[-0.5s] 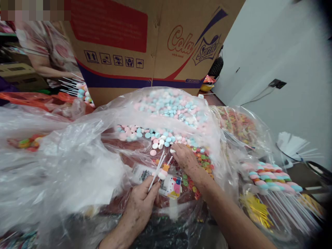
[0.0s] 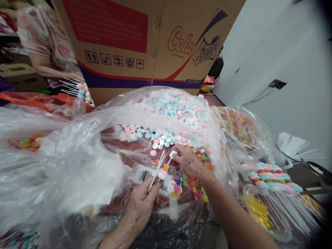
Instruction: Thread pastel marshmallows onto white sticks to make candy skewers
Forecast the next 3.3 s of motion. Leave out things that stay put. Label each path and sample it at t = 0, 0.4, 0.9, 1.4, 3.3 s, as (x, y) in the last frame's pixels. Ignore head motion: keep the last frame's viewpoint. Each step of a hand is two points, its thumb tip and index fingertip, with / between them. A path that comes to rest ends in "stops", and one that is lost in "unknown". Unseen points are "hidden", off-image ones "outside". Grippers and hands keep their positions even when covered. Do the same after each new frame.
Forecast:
bunch of white sticks: (157, 171) (156, 172) (156, 172) (160, 172) (141, 170)
white marshmallow and gummy skewer: (164, 169) (165, 169) (165, 170) (167, 171) (153, 166)
white marshmallow: (173, 153) (174, 153) (173, 153) (177, 154) (155, 159)
left hand: (159, 182)/(161, 192) (158, 183)/(158, 195) (159, 184)/(159, 195) (160, 184)/(160, 196) (152, 179)/(152, 190)
right hand: (176, 155)/(172, 154) (178, 148)/(174, 147) (176, 155)/(171, 157) (178, 154)/(177, 152) (153, 155)/(149, 150)

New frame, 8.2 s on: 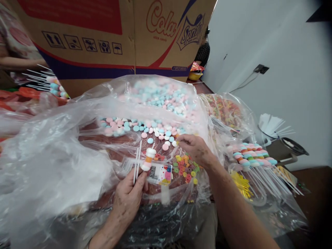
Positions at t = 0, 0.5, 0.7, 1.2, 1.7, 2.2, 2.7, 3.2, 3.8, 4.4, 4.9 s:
bunch of white sticks: (137, 163) (138, 163) (138, 162) (138, 163) (137, 162) (136, 163) (138, 163) (137, 163) (139, 163) (153, 166) (153, 166)
white marshmallow and gummy skewer: (148, 160) (149, 159) (149, 160) (150, 160) (148, 160) (148, 159) (149, 160) (149, 159) (149, 160) (160, 165) (160, 165)
white marshmallow: (151, 153) (151, 153) (152, 153) (152, 153) (150, 153) (149, 152) (151, 153) (151, 153) (151, 153) (163, 159) (164, 159)
left hand: (145, 174)/(147, 181) (147, 173)/(149, 179) (146, 173)/(148, 180) (146, 173)/(148, 180) (145, 172)/(148, 182) (144, 174)/(147, 181) (145, 173)/(147, 181) (146, 173)/(148, 177) (146, 173)/(147, 184) (152, 177)/(152, 186) (152, 176)/(153, 187)
right hand: (180, 145)/(176, 147) (185, 152)/(181, 156) (191, 153)/(191, 158) (190, 155)/(189, 159) (169, 155)/(168, 155) (171, 148)/(164, 148) (181, 157)/(178, 161) (192, 147)/(189, 150) (179, 152)/(176, 155) (171, 150)/(170, 146) (170, 151)/(168, 148)

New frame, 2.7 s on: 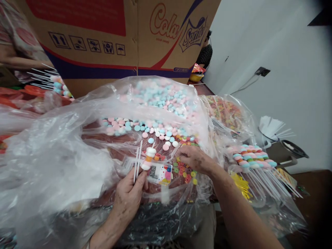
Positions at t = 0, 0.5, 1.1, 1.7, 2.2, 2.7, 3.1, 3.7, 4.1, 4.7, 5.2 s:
bunch of white sticks: (138, 162) (138, 162) (139, 162) (152, 165) (153, 165) (151, 164) (146, 165) (140, 163) stops
white marshmallow and gummy skewer: (149, 159) (149, 159) (149, 159) (159, 164) (160, 164) (158, 164) (153, 165) (151, 161) stops
white marshmallow: (151, 152) (151, 153) (152, 152) (163, 159) (164, 159) (161, 158) (155, 160) (153, 155) stops
yellow gummy ring: hidden hidden hidden (170, 148) (169, 150) (163, 155) (157, 156) (156, 149) stops
left hand: (145, 173)/(147, 181) (146, 172)/(148, 177) (146, 172)/(147, 183) (152, 176)/(152, 186) (152, 176)/(153, 186) (151, 175)/(151, 185) (149, 173)/(147, 188) (145, 173)/(147, 184) stops
right hand: (181, 157)/(178, 161) (191, 147)/(188, 150) (178, 152)/(176, 155) (171, 150)/(170, 146) (170, 151)/(168, 148) (169, 159)/(161, 156) (165, 162)/(155, 156) (168, 151)/(165, 154) (171, 142)/(168, 144) (167, 145)/(165, 148) (168, 146)/(163, 147)

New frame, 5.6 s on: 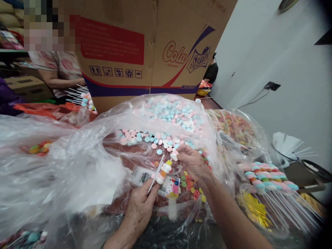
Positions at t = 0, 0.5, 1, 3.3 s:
white marshmallow and gummy skewer: (164, 173) (164, 172) (163, 171) (288, 174)
pale pink and white marshmallow: (174, 155) (173, 156) (169, 159) hidden
right hand: (176, 156)/(179, 152) (173, 156)/(175, 153) (171, 160)/(166, 154) (282, 167)/(279, 160)

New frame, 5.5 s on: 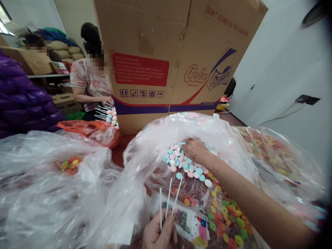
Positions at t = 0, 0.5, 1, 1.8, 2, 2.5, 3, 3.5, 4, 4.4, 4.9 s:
bunch of white sticks: hidden (167, 201) (170, 202) (169, 201) (169, 200) (173, 200) (173, 202) (175, 204) stops
clear plastic bag of marshmallows: (188, 136) (185, 135) (181, 134) (186, 140) stops

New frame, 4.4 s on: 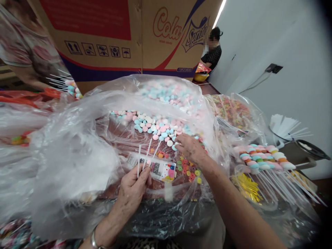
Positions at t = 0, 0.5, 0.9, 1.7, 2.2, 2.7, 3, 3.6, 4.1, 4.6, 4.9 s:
bunch of white sticks: (146, 157) (147, 157) (147, 158) (147, 159) (150, 158) (156, 161) (156, 161) (155, 160) (153, 160) (150, 158) (151, 158)
blue and white marshmallow: (175, 147) (175, 147) (166, 142) (166, 145) (166, 144) (171, 139) (170, 140) (170, 141) (163, 144) (158, 162) (158, 160)
right hand: (177, 145)/(175, 145) (176, 144)/(173, 144) (171, 143)/(169, 144) (168, 147)/(164, 147) (168, 147)/(164, 149) (174, 140)/(172, 136) (173, 140)/(171, 136) (172, 143)/(169, 137) (167, 149)/(161, 141) (158, 163)/(149, 154) (192, 148)/(189, 153)

